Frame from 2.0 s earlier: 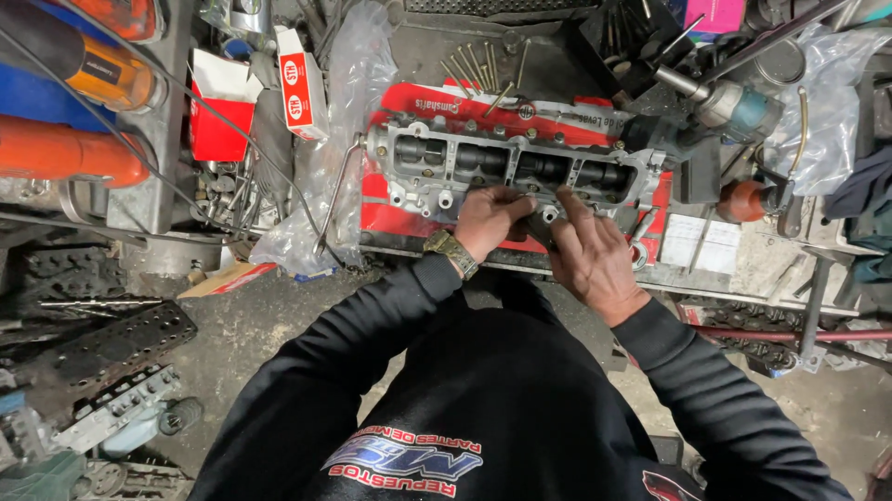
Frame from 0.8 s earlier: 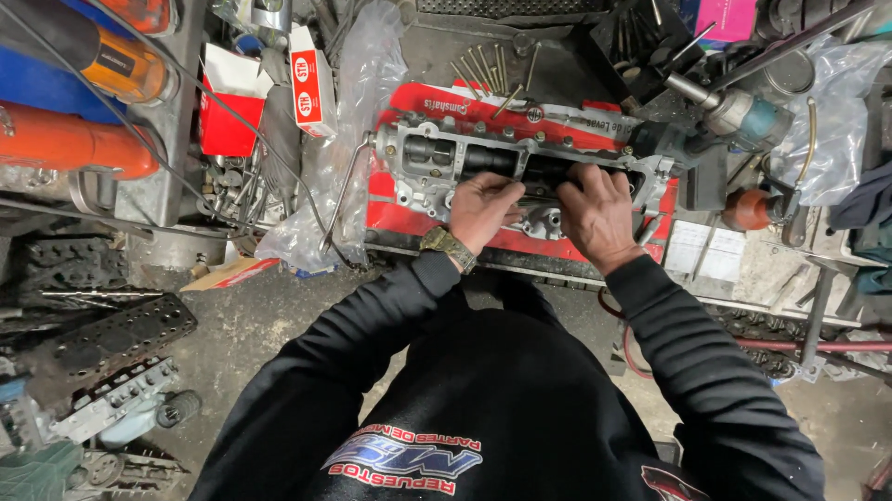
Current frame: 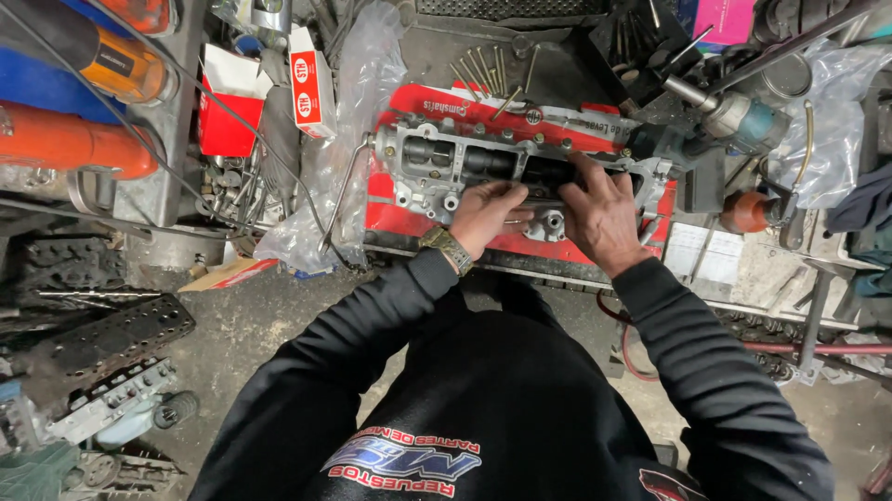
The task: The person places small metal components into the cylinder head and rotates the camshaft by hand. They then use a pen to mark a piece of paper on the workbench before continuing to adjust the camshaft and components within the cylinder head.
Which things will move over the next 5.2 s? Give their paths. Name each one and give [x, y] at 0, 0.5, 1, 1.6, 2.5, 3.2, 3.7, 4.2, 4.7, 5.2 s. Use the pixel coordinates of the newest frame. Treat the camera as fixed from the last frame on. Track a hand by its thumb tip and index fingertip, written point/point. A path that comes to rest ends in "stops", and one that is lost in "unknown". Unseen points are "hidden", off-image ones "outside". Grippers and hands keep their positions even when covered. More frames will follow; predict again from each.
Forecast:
metal feeler gauge set: [538, 205] [538, 225] [539, 230] [535, 199] [539, 219] [543, 217] [537, 225] [537, 196] [542, 221] [539, 221]
left hand: [522, 189]/[520, 190] [541, 209]/[537, 209] [545, 210]/[542, 216] [516, 185]/[520, 189] [539, 198]/[531, 210] [531, 204]/[531, 209] [540, 206]/[531, 213] [524, 188]/[520, 187] [530, 205]/[533, 209] [543, 196]/[534, 216]
right hand: [564, 194]/[564, 191] [549, 240]/[542, 234] [553, 241]/[553, 233] [559, 183]/[561, 184] [567, 224]/[561, 228] [564, 223]/[562, 225] [566, 237]/[555, 237] [568, 187]/[562, 187] [562, 218]/[567, 218] [564, 227]/[555, 227]

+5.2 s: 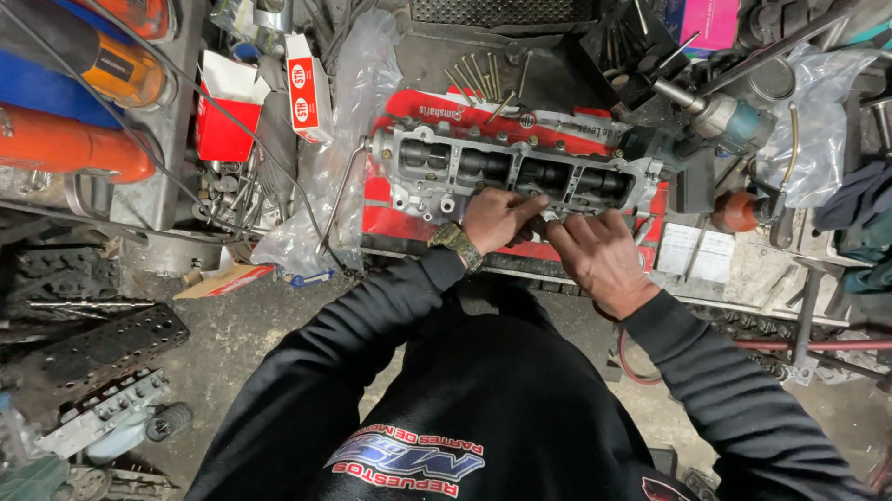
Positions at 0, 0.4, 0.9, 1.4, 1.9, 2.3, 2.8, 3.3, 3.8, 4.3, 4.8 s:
metal feeler gauge set: [538, 224] [537, 202] [536, 223] [538, 224] [537, 206] [537, 203] [535, 197] [537, 196] [534, 194] [532, 203] [595, 219]
left hand: [542, 200]/[533, 220] [524, 191]/[524, 199] [533, 205]/[535, 211] [542, 207]/[529, 217] [531, 199]/[521, 206] [536, 210]/[527, 207] [538, 203]/[524, 201] [541, 205]/[525, 204] [536, 198]/[525, 200] [530, 192]/[526, 194] [567, 188]/[577, 182]
right hand: [563, 230]/[554, 230] [565, 191]/[560, 193] [554, 226]/[555, 229] [564, 230]/[557, 233] [564, 199]/[555, 198] [563, 200]/[561, 204] [566, 195]/[560, 197] [570, 198]/[566, 202] [572, 198]/[564, 200] [567, 204]/[557, 202] [604, 239]/[619, 226]

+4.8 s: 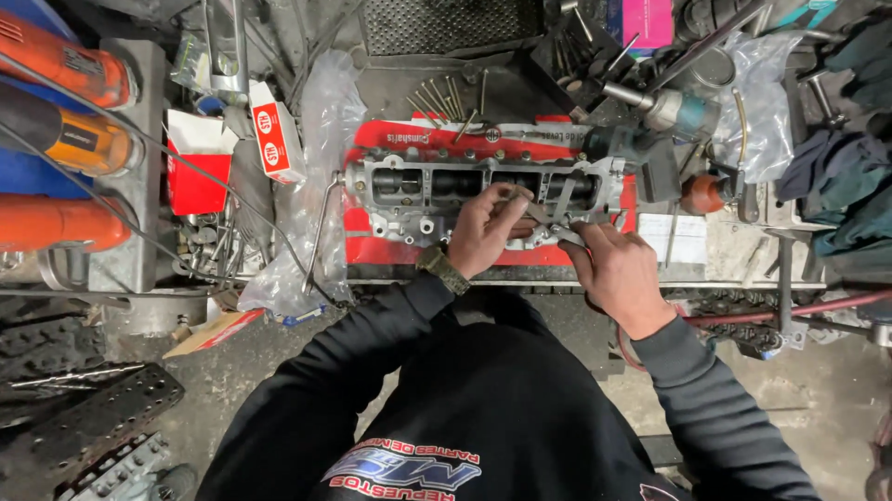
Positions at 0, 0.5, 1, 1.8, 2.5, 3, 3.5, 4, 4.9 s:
metal feeler gauge set: [552, 227] [562, 228] [554, 238] [557, 252] [563, 259] [549, 247] [549, 236] stops
left hand: [520, 202]/[529, 194] [535, 199]/[547, 182] [539, 215]/[548, 196] [538, 252]/[541, 249] [541, 259]/[534, 258] [537, 250]/[532, 244] [532, 232]/[523, 237] [538, 227]/[543, 209] [538, 228]/[533, 211]
right hand: [564, 244]/[575, 230] [565, 247]/[579, 239] [563, 256]/[567, 243] [582, 245]/[572, 236] [592, 252]/[585, 243] [604, 233]/[594, 216] [573, 225]/[576, 237] [572, 226]/[570, 227] [570, 233]/[565, 229]

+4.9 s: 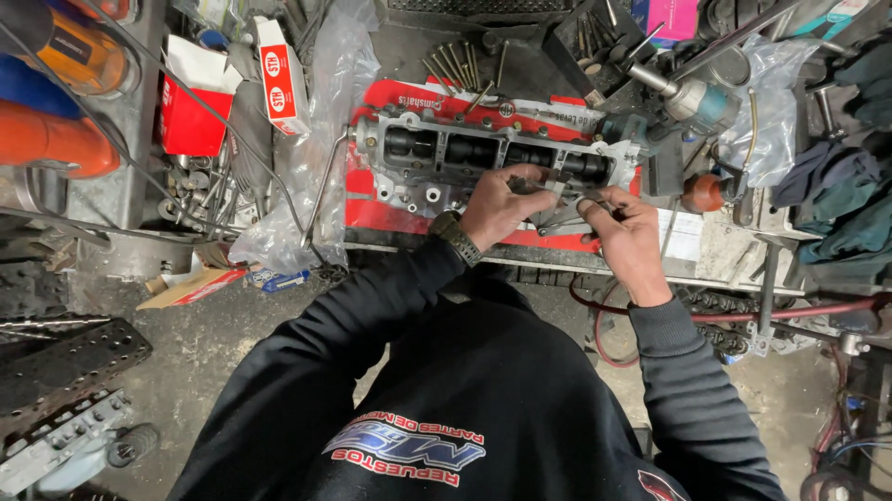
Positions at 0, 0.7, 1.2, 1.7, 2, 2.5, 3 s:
metal feeler gauge set: [563, 209] [535, 203] [528, 185] [524, 181] [521, 182] [520, 184] [518, 191]
left hand: [556, 199]/[552, 181] [528, 184]/[524, 182] [515, 180]/[509, 181] [512, 172]/[507, 175] [509, 168]/[504, 171] [513, 171]/[509, 175] [511, 166]/[510, 177]
right hand: [588, 206]/[584, 202] [540, 228]/[541, 202] [546, 183]/[548, 181] [548, 170]/[547, 174] [549, 168]/[543, 169] [555, 174]/[549, 174] [547, 181]/[540, 179]

